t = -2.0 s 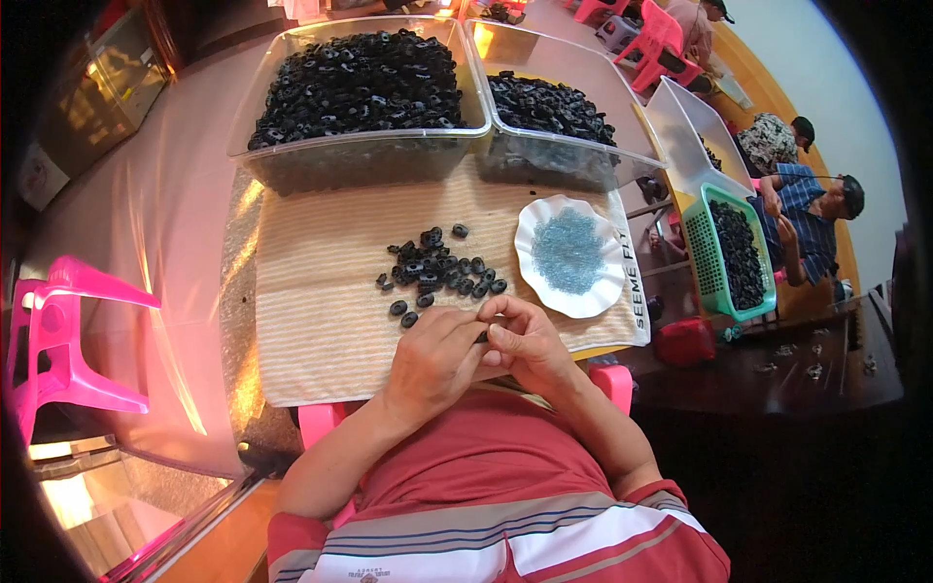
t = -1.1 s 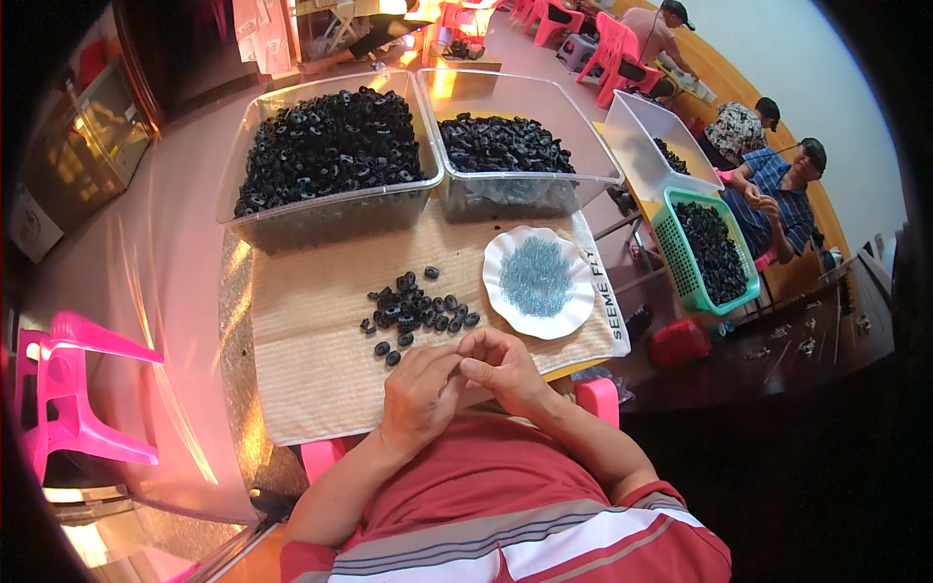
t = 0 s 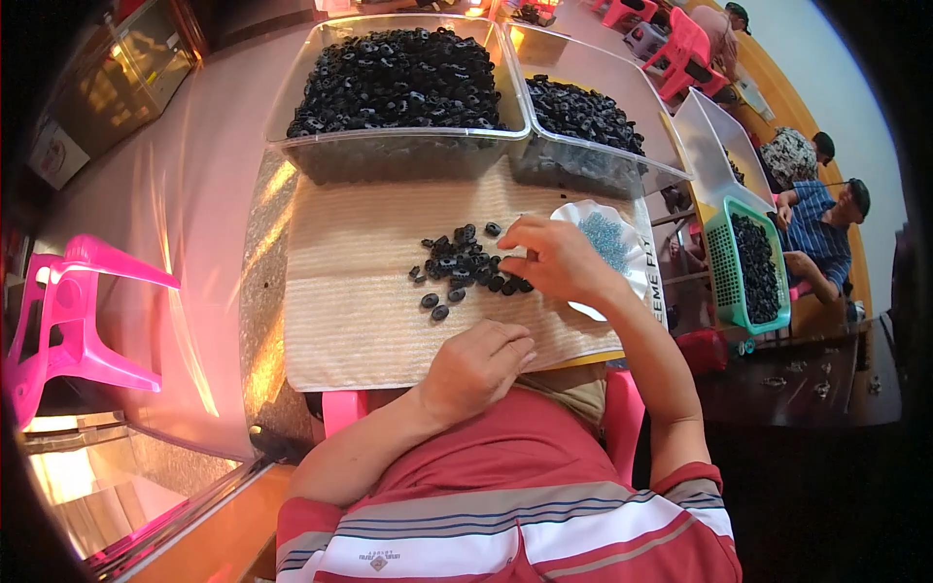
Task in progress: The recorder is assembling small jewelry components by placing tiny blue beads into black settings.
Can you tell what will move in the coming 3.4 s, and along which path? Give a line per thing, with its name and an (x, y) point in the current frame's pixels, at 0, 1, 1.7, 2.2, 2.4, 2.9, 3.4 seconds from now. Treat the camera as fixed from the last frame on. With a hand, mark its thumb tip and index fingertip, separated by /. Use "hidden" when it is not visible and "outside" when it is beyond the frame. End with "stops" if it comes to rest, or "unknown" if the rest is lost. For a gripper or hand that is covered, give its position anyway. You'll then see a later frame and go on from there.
black oval setting: (493, 229) (509, 299) (499, 306) (499, 310) (502, 314) (509, 322) (510, 323)
left hand: (527, 357)/(526, 344) (504, 318)/(497, 293) (495, 318)/(492, 304) (492, 314)/(491, 307) (499, 318)/(496, 313) (508, 329)/(502, 322) (510, 331)/(506, 324)
right hand: (507, 263)/(505, 247) (516, 300)/(504, 291) (508, 316)/(502, 300) (503, 325)/(504, 312) (511, 326)/(511, 314) (583, 289)/(589, 269) (583, 281)/(585, 272)

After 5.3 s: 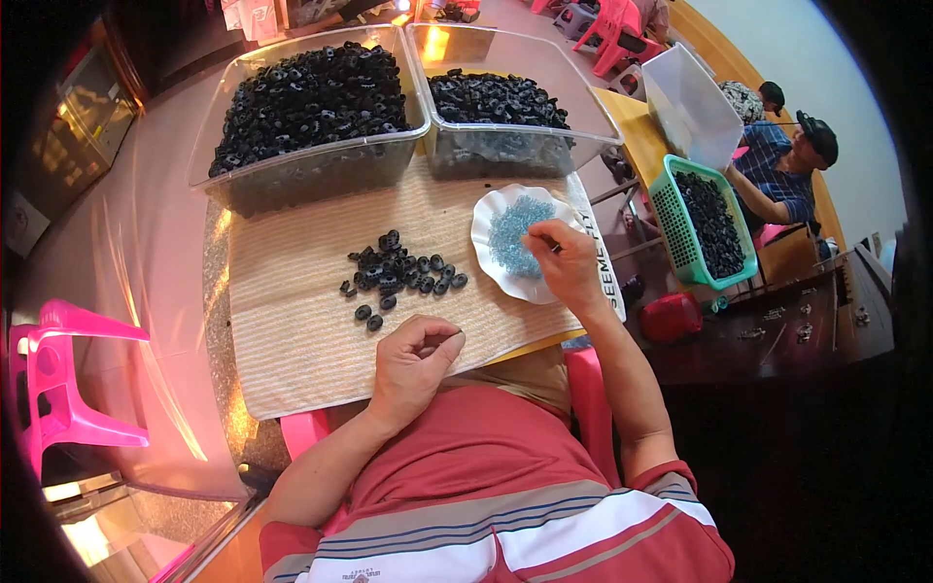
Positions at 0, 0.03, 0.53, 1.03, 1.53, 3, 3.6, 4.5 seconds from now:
left hand: (458, 340)/(456, 335) (457, 340)/(456, 335) (459, 341)/(459, 336) (472, 320)/(469, 318) (519, 256)/(514, 260) stops
right hand: (526, 239)/(531, 232) (525, 241)/(530, 233) (527, 243)/(530, 239) (532, 244)/(532, 243) (532, 244)/(533, 242) (536, 251)/(537, 242) (537, 249)/(528, 264) (544, 245)/(539, 236)

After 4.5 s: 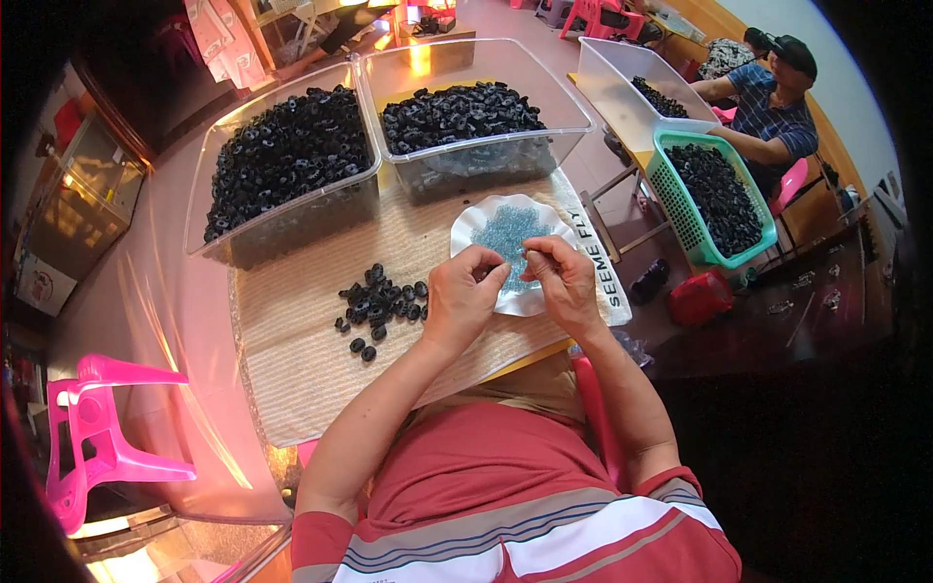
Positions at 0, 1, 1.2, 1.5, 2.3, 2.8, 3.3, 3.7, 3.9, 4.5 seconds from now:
black oval setting: hidden (506, 277) (501, 285) (498, 297) hidden hidden hidden hidden hidden (399, 331)
tiny blue bead: (525, 254) (511, 276) hidden hidden hidden hidden hidden hidden hidden hidden
left hand: (505, 268)/(499, 268) (505, 287)/(498, 263) (502, 293)/(495, 269) (501, 306)/(494, 283) (366, 331)/(361, 322) (366, 331)/(361, 323) (365, 329)/(359, 322) (367, 330)/(361, 323) (368, 329)/(364, 323) (397, 340)/(393, 330)
right hand: (530, 254)/(524, 245) (514, 277)/(509, 275) (511, 285)/(507, 282) (510, 302)/(506, 286) (453, 321)/(448, 306) (419, 319)/(412, 296) (411, 320)/(412, 303) (409, 325)/(408, 307) (412, 324)/(412, 310) (411, 324)/(411, 321)

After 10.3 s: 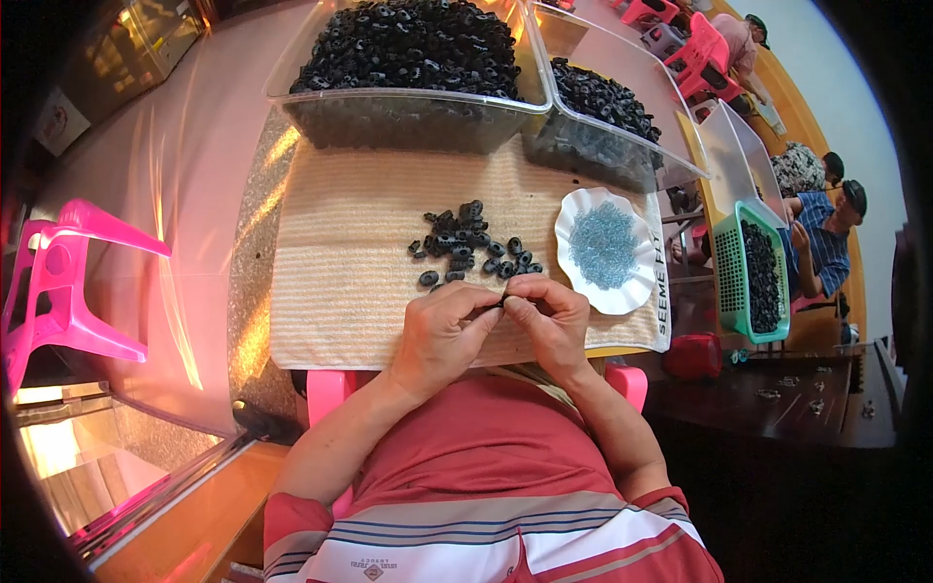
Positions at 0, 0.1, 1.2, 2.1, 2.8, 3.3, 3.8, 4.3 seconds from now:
right hand: (507, 303)/(507, 294) (508, 302)/(506, 294) (510, 308)/(508, 302) (510, 306)/(510, 293) (511, 304)/(511, 293) (515, 309)/(513, 294) (488, 321)/(498, 298) (494, 319)/(504, 306)

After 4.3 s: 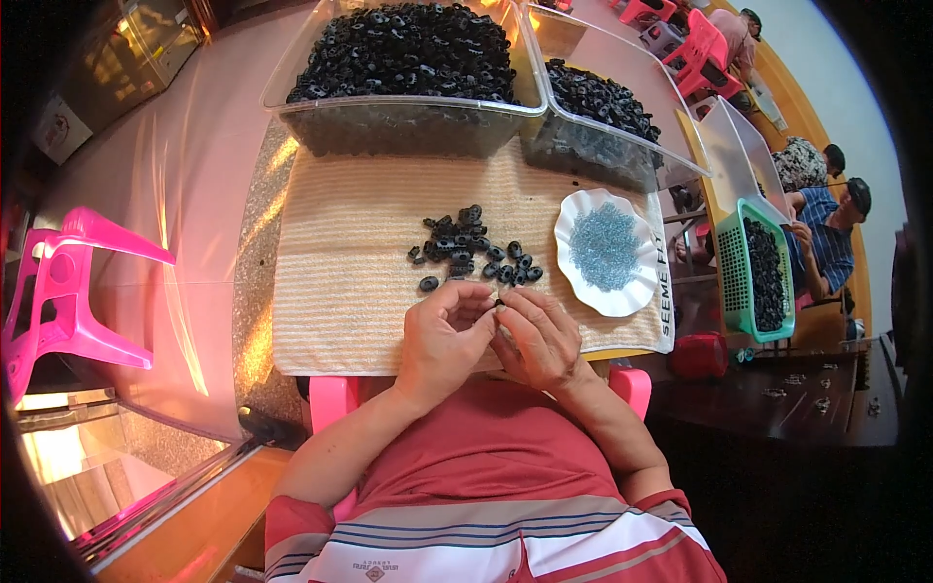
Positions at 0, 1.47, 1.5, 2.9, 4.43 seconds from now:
left hand: (492, 311)/(488, 292) (496, 313)/(496, 310) (496, 313)/(496, 311) (499, 314)/(498, 306) (496, 313)/(496, 303)
right hand: (495, 323)/(503, 310) (497, 327)/(501, 289) (497, 327)/(501, 289) (500, 325)/(505, 289) (505, 321)/(509, 289)

